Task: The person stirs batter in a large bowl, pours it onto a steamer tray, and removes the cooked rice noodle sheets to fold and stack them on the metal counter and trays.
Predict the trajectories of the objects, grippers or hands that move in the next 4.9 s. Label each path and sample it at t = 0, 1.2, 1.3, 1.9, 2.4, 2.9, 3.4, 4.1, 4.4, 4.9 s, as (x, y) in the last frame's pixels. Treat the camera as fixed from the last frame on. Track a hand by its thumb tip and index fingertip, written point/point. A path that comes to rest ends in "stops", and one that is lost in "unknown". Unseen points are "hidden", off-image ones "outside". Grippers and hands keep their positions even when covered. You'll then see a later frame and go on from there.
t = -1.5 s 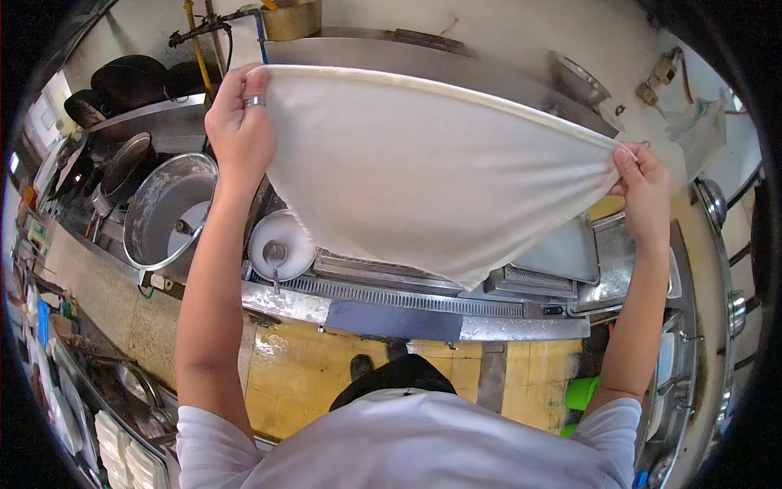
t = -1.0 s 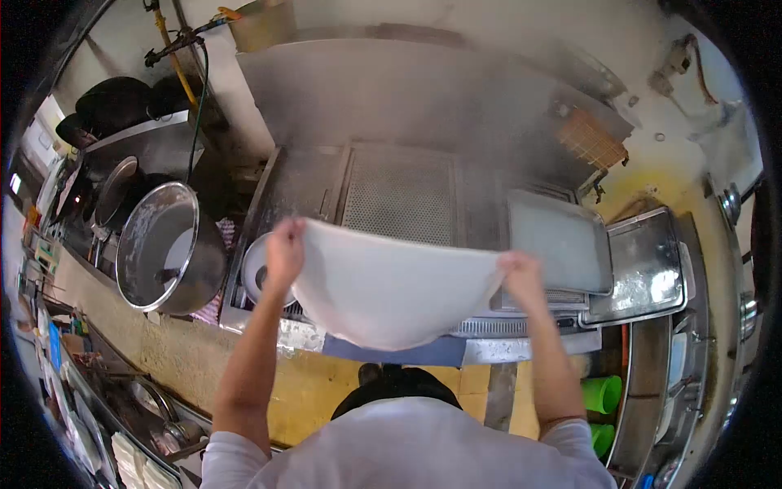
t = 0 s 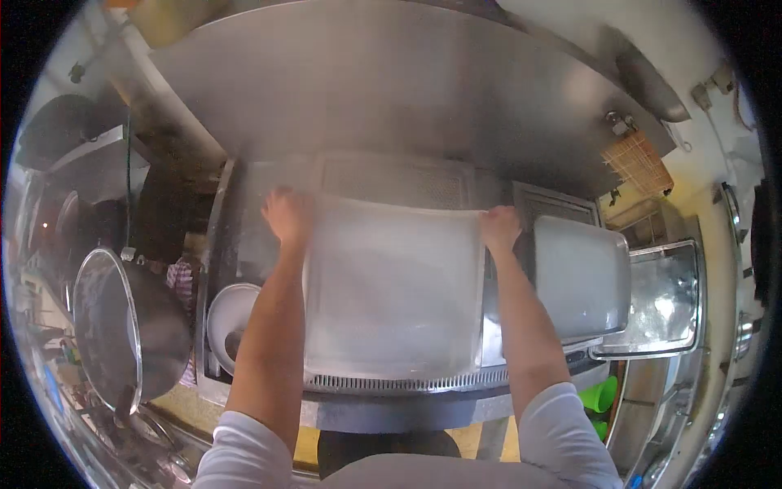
left hand: (304, 198)/(299, 194) (307, 207)/(312, 183) (303, 205)/(312, 182) (313, 362)/(315, 345) (348, 370)/(346, 349) (358, 403)/(354, 386) (324, 411)/(321, 395) (350, 443)/(346, 428) (346, 454)/(343, 439) (178, 462)/(161, 448)
right hand: (483, 214)/(490, 215) (307, 203)/(304, 200) (308, 229)/(306, 227) (368, 363)/(366, 354) (481, 249)/(484, 238) (469, 259)/(478, 223) (395, 337)/(396, 324) (464, 362)/(468, 353) (375, 436)/(381, 428) (155, 453)/(107, 431)

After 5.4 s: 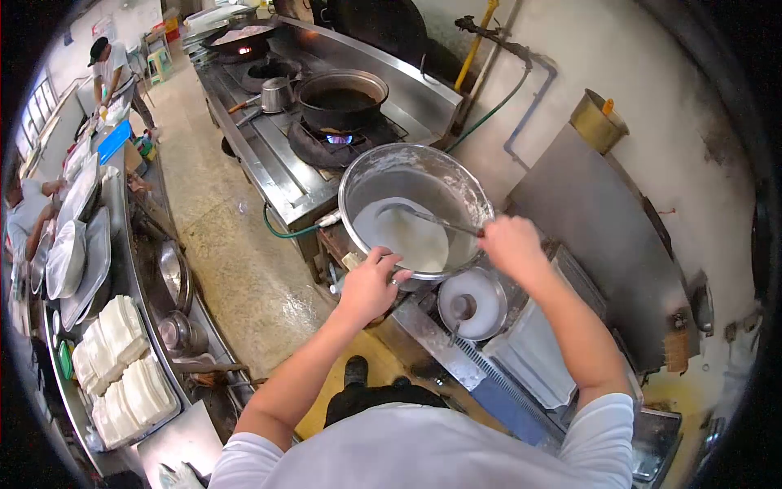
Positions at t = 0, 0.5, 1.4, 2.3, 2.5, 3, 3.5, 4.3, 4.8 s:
long ladle with wooden handle: (446, 224) (463, 256) (456, 263) (470, 249) (484, 265) (459, 215) (416, 179) (347, 184) (339, 186)
small metal measuring scoop: (462, 309) (462, 309) (462, 309) hidden hidden (463, 308) (474, 301) (414, 212) (406, 224)
left hand: (403, 276)/(398, 258) (408, 275)/(401, 262) (410, 278)/(401, 266) (471, 290)/(477, 272) (504, 297)/(513, 289) (476, 220)/(487, 221) (423, 166)/(427, 158) (351, 180)/(357, 168) (348, 187)/(354, 175)
right hand: (487, 241)/(497, 240) (505, 280)/(515, 278) (488, 268)/(507, 278) (502, 327)/(498, 308) (522, 346)/(519, 307) (463, 328)/(467, 330) (469, 315)/(465, 316) (431, 215)/(431, 215) (421, 232)/(419, 232)

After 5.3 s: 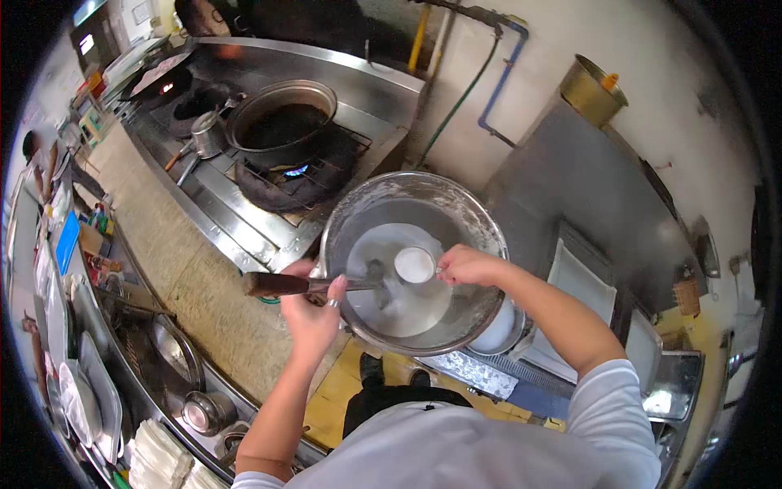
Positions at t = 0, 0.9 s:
long ladle with wooden handle: (336, 285) (476, 345)
small metal measuring scoop: (417, 265) (597, 321)
left hand: (341, 281)/(311, 268) (551, 365)/(551, 356)
right hand: (442, 276)/(443, 281) (598, 339)/(597, 342)

